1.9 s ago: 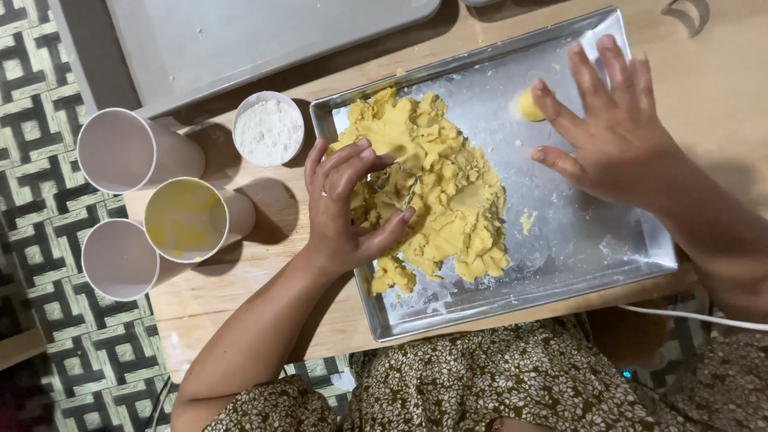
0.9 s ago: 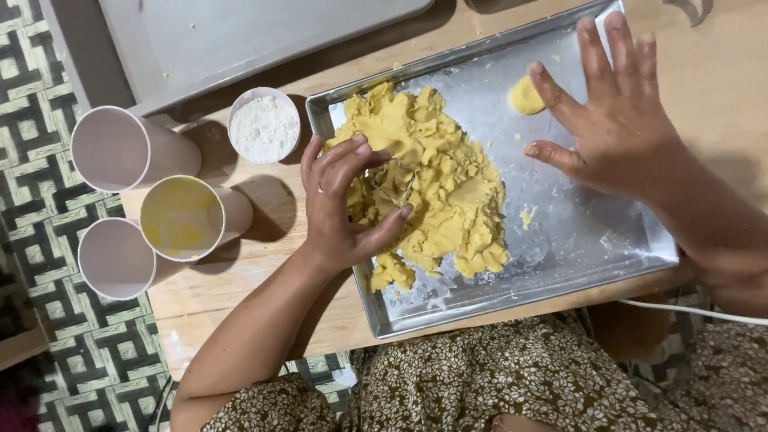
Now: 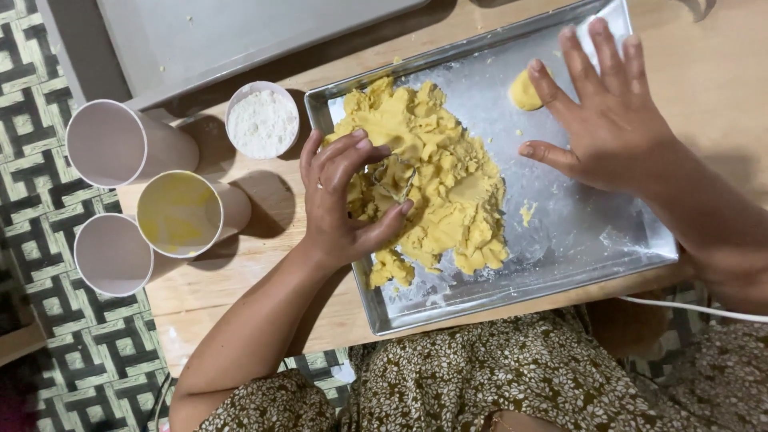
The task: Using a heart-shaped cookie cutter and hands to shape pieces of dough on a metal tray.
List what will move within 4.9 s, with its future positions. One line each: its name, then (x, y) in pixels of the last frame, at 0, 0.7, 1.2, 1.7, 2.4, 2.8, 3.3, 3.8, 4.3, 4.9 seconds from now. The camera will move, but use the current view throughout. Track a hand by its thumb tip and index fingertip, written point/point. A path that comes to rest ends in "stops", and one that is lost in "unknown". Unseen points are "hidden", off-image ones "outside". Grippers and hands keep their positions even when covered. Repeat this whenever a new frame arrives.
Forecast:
right hand: (522, 150)/(533, 61) (517, 157)/(516, 70) (519, 143)/(530, 55) (524, 139)/(545, 46) (517, 149)/(529, 58) (515, 151)/(520, 62) (516, 163)/(509, 76) (519, 152)/(519, 65) (518, 142)/(532, 51) (519, 137)/(546, 45)

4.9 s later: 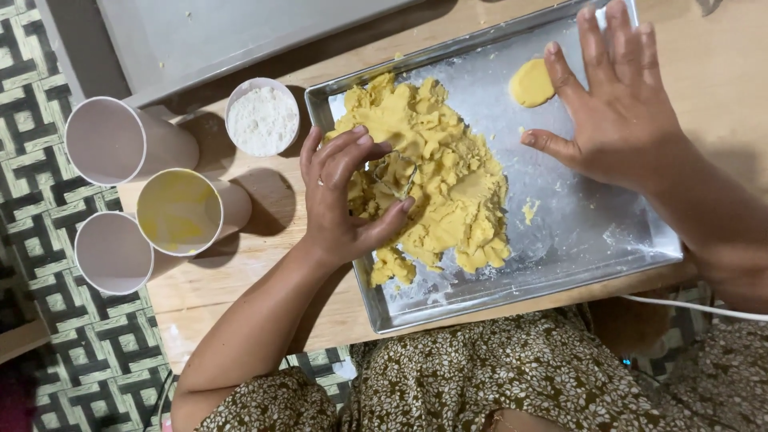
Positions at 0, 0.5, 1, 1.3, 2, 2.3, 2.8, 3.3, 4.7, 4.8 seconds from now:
small metal cookie cutter: (395, 175) (393, 178) (394, 179) (394, 178) (393, 177) (394, 177) (392, 177) (395, 176) (439, 143) (493, 104)
right hand: (521, 134)/(550, 40) (522, 135)/(551, 41) (517, 152)/(530, 58) (520, 157)/(524, 64) (517, 151)/(517, 62) (520, 150)/(526, 52) (517, 139)/(535, 46) (523, 134)/(552, 40) (448, 178)/(419, 98) (506, 136)/(485, 62)

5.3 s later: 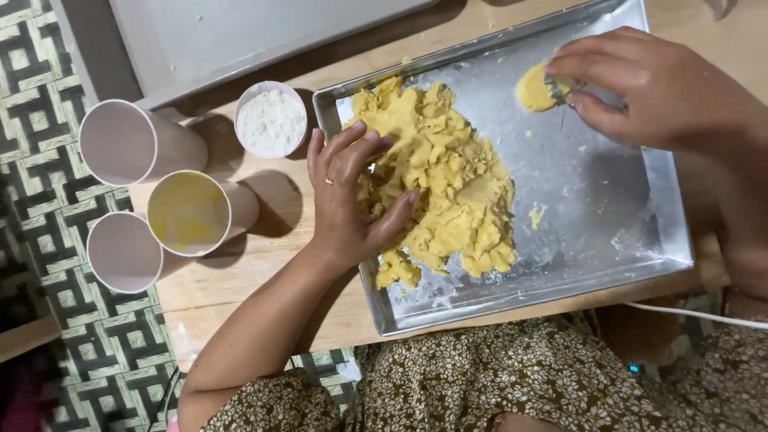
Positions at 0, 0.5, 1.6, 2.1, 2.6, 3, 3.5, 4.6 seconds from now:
small metal cookie cutter: (560, 84) (550, 82) (550, 84) (547, 85) (545, 87) (542, 89) (540, 90) (546, 85)
right hand: (580, 97)/(551, 68) (580, 94)/(549, 56) (584, 79)/(562, 41) (568, 89)/(538, 58) (566, 91)/(533, 63) (559, 91)/(528, 63) (555, 95)/(524, 64) (545, 129)/(545, 43)

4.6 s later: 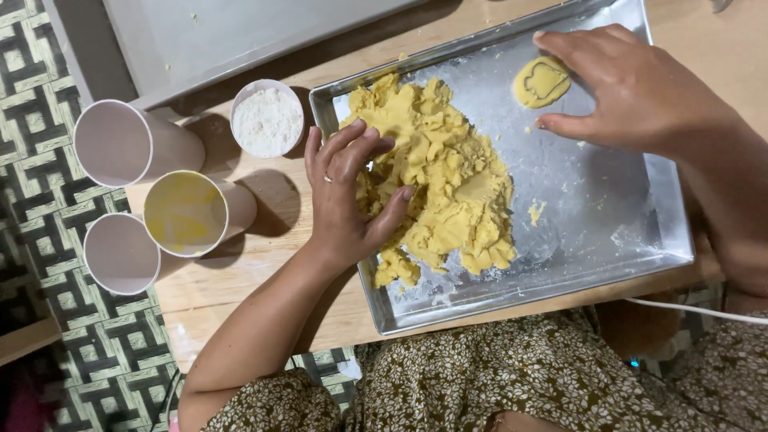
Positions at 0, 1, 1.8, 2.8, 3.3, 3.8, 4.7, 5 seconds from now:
small flattened piece of yellow dough: (541, 83) (542, 82) (541, 80) (527, 92) (534, 87) (540, 81) hidden hidden
yellow dough trimmings: hidden hidden hidden (505, 86) (498, 102) (496, 99) (493, 113) (485, 117)
right hand: (543, 124)/(542, 38) (561, 97)/(538, 41) (567, 61)/(556, 45) (551, 83)/(502, 82) (560, 104)/(498, 87) (592, 97)/(558, 82) (507, 129)/(480, 109) (491, 118)/(476, 103)

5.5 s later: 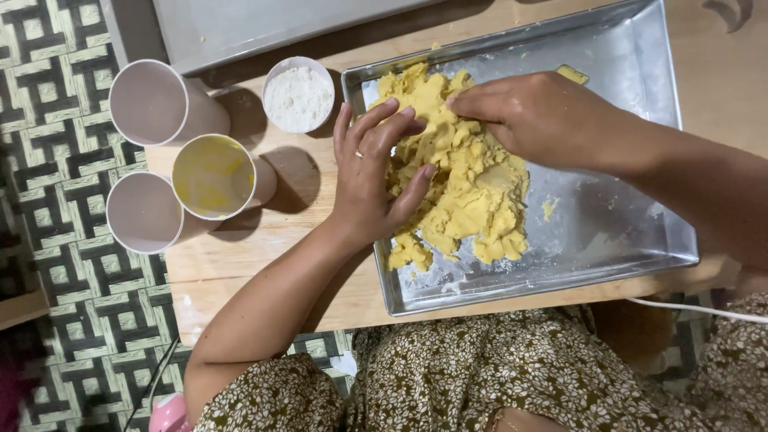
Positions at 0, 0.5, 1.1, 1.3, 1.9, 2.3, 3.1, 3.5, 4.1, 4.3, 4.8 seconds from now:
small metal cookie cutter: (572, 77) (564, 86) (564, 92) (562, 92) (597, 188) (597, 126) (549, 138) (552, 144) (553, 156) stops
small flattened piece of yellow dough: (572, 76) (563, 85) (560, 90) (560, 92) (587, 186) (587, 129) (535, 142) (556, 142) hidden hidden hidden
left hand: (429, 163)/(410, 118) (381, 159)/(397, 109) (364, 163)/(378, 88) (362, 163)/(375, 87) (361, 163)/(373, 87) (506, 172)/(493, 116) (566, 171)/(567, 105) (562, 170)/(566, 114) (559, 167)/(569, 121) stops
right hand: (487, 118)/(450, 109) (574, 101)/(555, 70) (559, 101)/(545, 77) (561, 102)/(546, 81) (589, 196)/(565, 184) (621, 127)/(582, 95) (584, 135)/(552, 93) (561, 144)/(558, 90) (554, 151)/(548, 93) (552, 151)/(544, 98) (547, 146)/(543, 99)

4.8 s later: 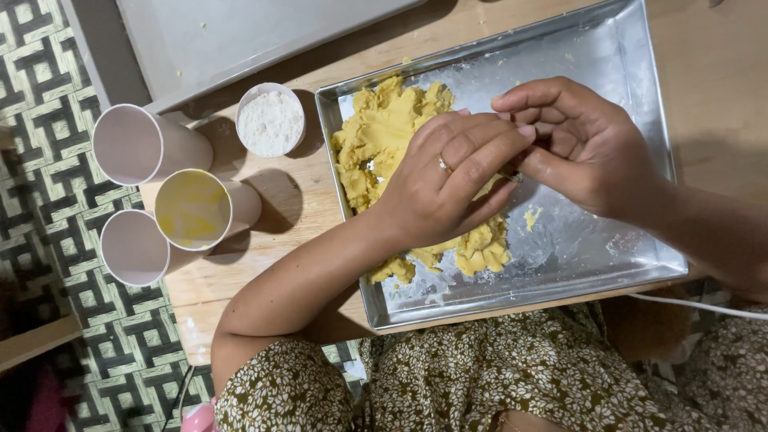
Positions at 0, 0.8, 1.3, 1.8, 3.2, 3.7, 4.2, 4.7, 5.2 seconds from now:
small metal cookie cutter: (511, 170) hidden hidden (509, 161) (409, 191) (368, 172) (366, 166) stops
left hand: (521, 176)/(523, 137) (514, 170)/(520, 133) (514, 170)/(515, 134) (511, 168)/(509, 130) (428, 213)/(399, 165) (388, 192)/(355, 152) (383, 184)/(344, 141) stops
right hand: (510, 157)/(500, 111) (511, 167)/(497, 108) (520, 167)/(498, 102) (525, 157)/(494, 98) outside unknown

